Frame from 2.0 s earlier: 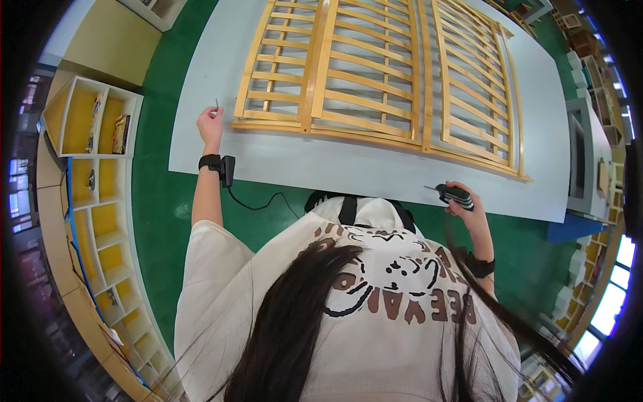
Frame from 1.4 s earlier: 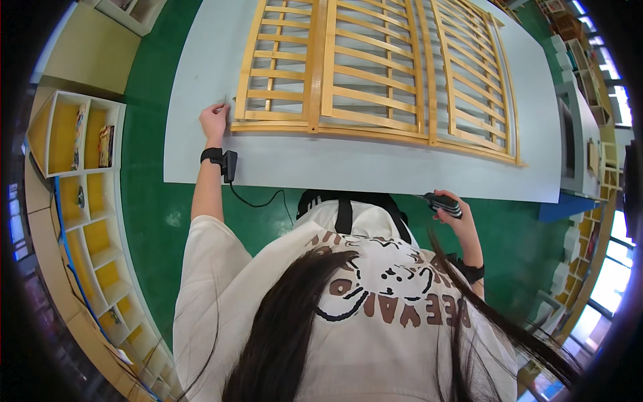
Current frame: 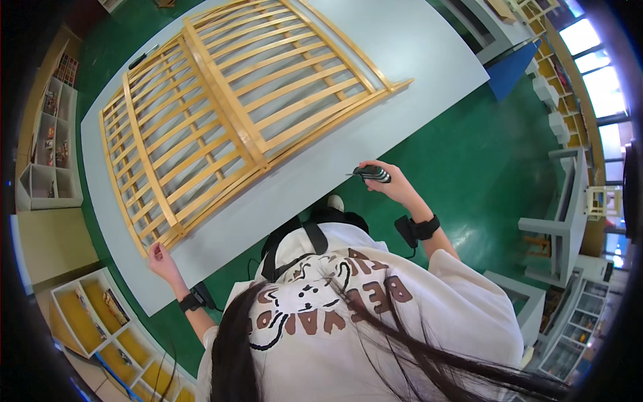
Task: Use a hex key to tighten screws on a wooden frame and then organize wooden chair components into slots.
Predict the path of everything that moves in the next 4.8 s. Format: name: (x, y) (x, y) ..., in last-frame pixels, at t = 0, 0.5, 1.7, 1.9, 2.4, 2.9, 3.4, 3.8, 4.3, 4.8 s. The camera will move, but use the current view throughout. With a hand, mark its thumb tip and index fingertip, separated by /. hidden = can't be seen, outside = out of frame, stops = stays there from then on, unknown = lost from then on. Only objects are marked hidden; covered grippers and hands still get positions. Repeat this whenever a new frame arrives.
dark green folding hex key set: (373, 174) (415, 133) (430, 98) (438, 83) (439, 76) (428, 68) (412, 71) (412, 72) (414, 72) (409, 70)
left hand: (159, 244)/(156, 243) (233, 210)/(233, 208) (360, 151)/(357, 144) (366, 141)/(359, 135) (389, 119)/(380, 123) (382, 95)/(380, 83) (377, 100)/(380, 89) stops
right hand: (368, 181)/(363, 168) (412, 138)/(407, 127) (431, 98)/(426, 91) (437, 85)/(431, 79) (439, 77)/(434, 71) (429, 71)/(423, 62) (414, 78)/(405, 70) (413, 78)/(405, 69) (414, 76)/(405, 71) (412, 75)/(403, 75)

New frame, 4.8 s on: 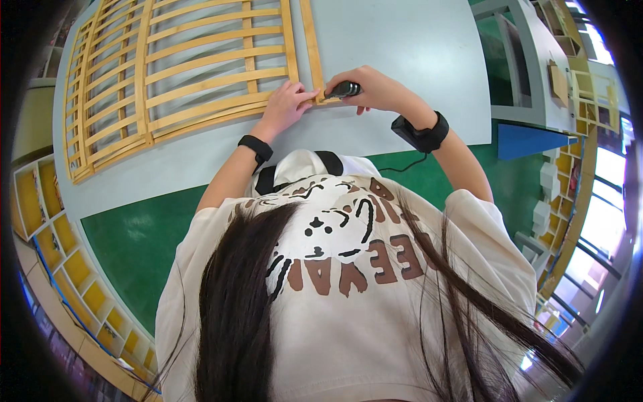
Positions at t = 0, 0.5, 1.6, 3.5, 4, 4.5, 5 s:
dark green folding hex key set: (345, 90) (345, 90) (332, 87) (326, 91) (333, 87) (332, 84) (319, 95)
right hand: (344, 98)/(333, 94) (352, 97)/(333, 94) (325, 88)/(344, 80) (354, 95)/(338, 87) (335, 96)/(336, 84) (333, 88)/(334, 62) (335, 95)/(327, 87)

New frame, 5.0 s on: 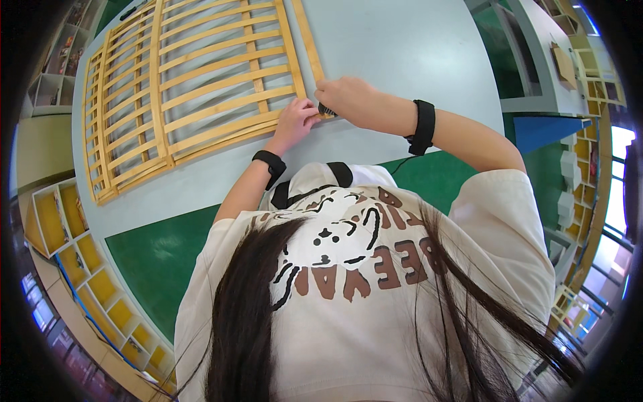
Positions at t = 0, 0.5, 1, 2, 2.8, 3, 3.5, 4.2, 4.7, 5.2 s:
dark green folding hex key set: (325, 109) (334, 110) (344, 111) (334, 103) (326, 99) (329, 101) (333, 107) (348, 110) (344, 106) (343, 99)
right hand: (342, 107)/(332, 100) (340, 116)/(335, 115) (331, 113)/(332, 98) (352, 99)/(338, 99) (341, 114)/(317, 112) (339, 105)/(312, 89) (353, 112)/(335, 116) (359, 113)/(349, 117) (356, 107)/(328, 95) (340, 98)/(338, 102)

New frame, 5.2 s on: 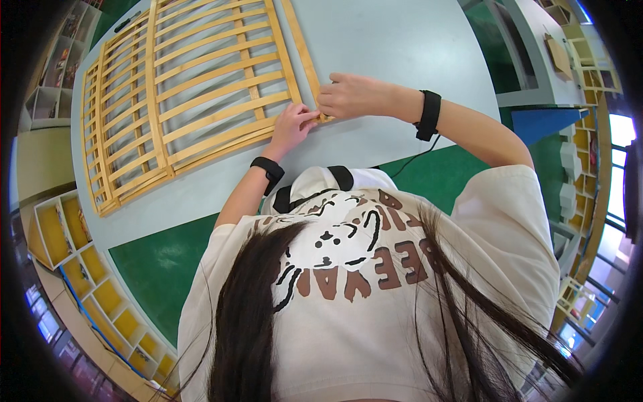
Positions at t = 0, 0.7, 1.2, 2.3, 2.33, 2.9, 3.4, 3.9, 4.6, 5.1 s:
dark green folding hex key set: (337, 103) (336, 94) (325, 103) (331, 108) (330, 108) (332, 115) (338, 120) (342, 119) (333, 106) (336, 95)
right hand: (334, 102)/(332, 106) (332, 101)/(319, 94) (328, 117)/(305, 100) (344, 111)/(334, 113) (343, 110)/(333, 112) (350, 107)/(327, 115) (354, 110)/(332, 118) (344, 130)/(341, 118) (358, 100)/(341, 96) (343, 110)/(336, 101)

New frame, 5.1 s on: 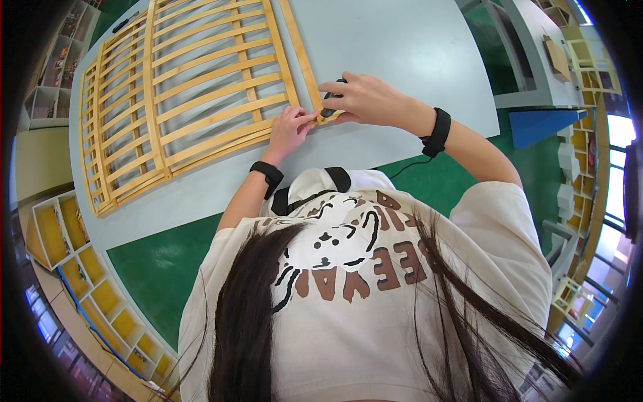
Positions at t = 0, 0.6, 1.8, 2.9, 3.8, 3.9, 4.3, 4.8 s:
dark green folding hex key set: (335, 97) (324, 105) (321, 108) (332, 120) (327, 111) (326, 112) (328, 106) (332, 98)
right hand: (342, 112)/(335, 104) (333, 111)/(323, 105) (338, 115)/(315, 118) (347, 115)/(329, 122) (350, 109)/(342, 106) (346, 106)/(340, 104) (330, 113)/(332, 104) (326, 103)/(323, 81)

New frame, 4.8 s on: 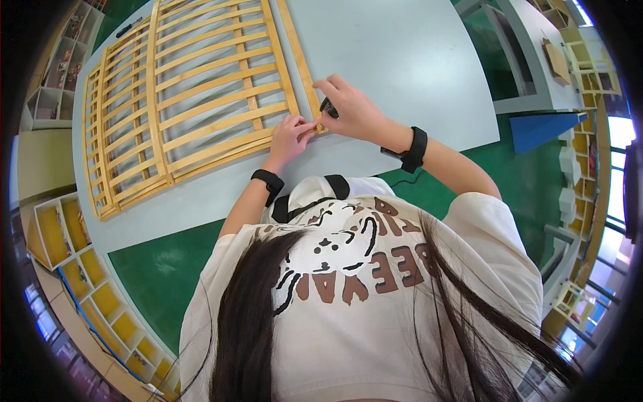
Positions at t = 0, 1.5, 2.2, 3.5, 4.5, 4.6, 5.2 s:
dark green folding hex key set: (330, 108) (327, 114) (320, 121) (325, 119) (318, 115) (319, 116) (326, 129)
right hand: (324, 112)/(321, 90) (324, 118)/(318, 105) (330, 117)/(311, 105) (338, 112)/(336, 108) (328, 119)/(308, 101) (326, 120)/(307, 103) (318, 149)/(317, 127)

